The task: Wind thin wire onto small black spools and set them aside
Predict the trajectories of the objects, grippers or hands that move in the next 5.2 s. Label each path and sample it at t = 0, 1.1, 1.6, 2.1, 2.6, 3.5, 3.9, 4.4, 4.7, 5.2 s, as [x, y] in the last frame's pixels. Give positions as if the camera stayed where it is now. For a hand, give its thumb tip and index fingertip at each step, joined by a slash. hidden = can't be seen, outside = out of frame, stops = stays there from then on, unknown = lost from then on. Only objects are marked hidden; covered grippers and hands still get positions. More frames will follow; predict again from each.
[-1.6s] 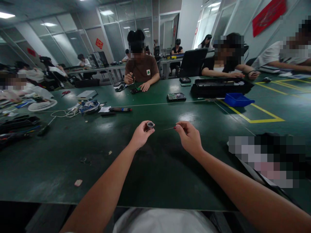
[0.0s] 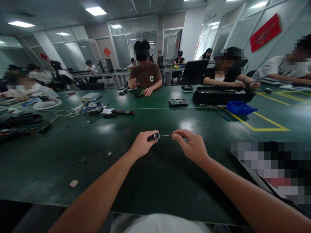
right hand: [174, 135]/[172, 134] [173, 136]/[170, 131] [172, 138]/[171, 137] [172, 137]/[172, 136] [173, 137]/[171, 136] [178, 128]/[176, 132] [176, 132]/[175, 133] [173, 137]/[172, 137] [175, 134]/[174, 134] [176, 134]/[175, 133]

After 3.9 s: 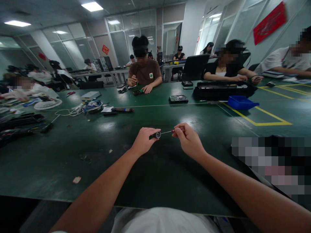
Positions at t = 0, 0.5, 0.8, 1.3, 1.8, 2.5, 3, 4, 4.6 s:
small black spool with silver rim: [157, 135] [157, 136] [156, 135] [158, 136] [157, 136] [157, 136] [156, 136] [150, 127] [160, 142]
left hand: [158, 138]/[161, 130] [158, 138]/[161, 131] [157, 138]/[160, 130] [159, 139]/[161, 131] [159, 139]/[162, 131] [159, 138]/[162, 131] [157, 139]/[161, 132] [153, 131]/[153, 124] [163, 145]/[163, 142]

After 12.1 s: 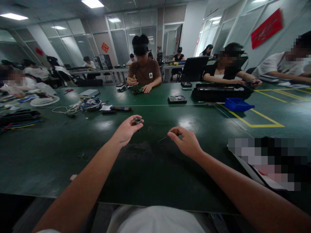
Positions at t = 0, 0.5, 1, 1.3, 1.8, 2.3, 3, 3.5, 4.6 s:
small black spool with silver rim: [137, 121] [152, 134] stops
left hand: [143, 125]/[142, 118] [154, 139]/[157, 130] stops
right hand: [168, 133]/[169, 134] [172, 132]/[169, 130] [169, 132]/[170, 134] [169, 134]/[168, 133] [171, 135]/[166, 128] [170, 135]/[166, 128] [172, 131]/[168, 131] [176, 124]/[173, 129] [171, 132]/[169, 134]

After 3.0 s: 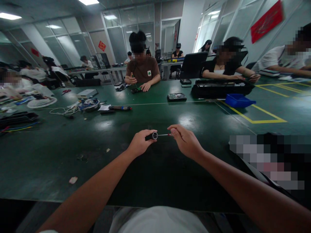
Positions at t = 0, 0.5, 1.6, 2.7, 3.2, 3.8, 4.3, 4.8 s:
right hand: [172, 130]/[167, 130] [176, 123]/[173, 128] [171, 131]/[169, 133] [170, 130]/[167, 127] [169, 132]/[167, 129] [171, 128]/[170, 127] [175, 124]/[173, 127] [170, 128]/[172, 132]

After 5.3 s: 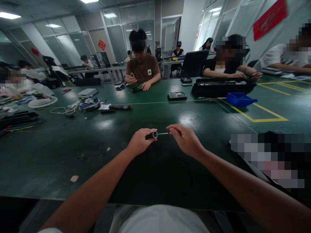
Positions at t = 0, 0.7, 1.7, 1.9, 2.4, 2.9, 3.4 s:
small black spool with silver rim: [154, 135] [152, 133] [153, 133] [154, 135] [154, 136] [149, 128] [156, 132]
thin metal tool with red handle: [167, 133] [166, 132] [169, 129] [169, 130] [168, 132] [170, 130] [172, 128]
left hand: [155, 139]/[158, 131] [154, 138]/[155, 129] [154, 138]/[156, 129] [155, 139]/[157, 131] [156, 141]/[158, 132] [153, 132]/[152, 124] [160, 136]/[159, 132]
right hand: [171, 129]/[167, 129] [169, 133]/[167, 130] [175, 123]/[174, 126] [174, 124]/[173, 127] [172, 128]/[171, 130] [174, 126]/[173, 128] [176, 125]/[175, 126]

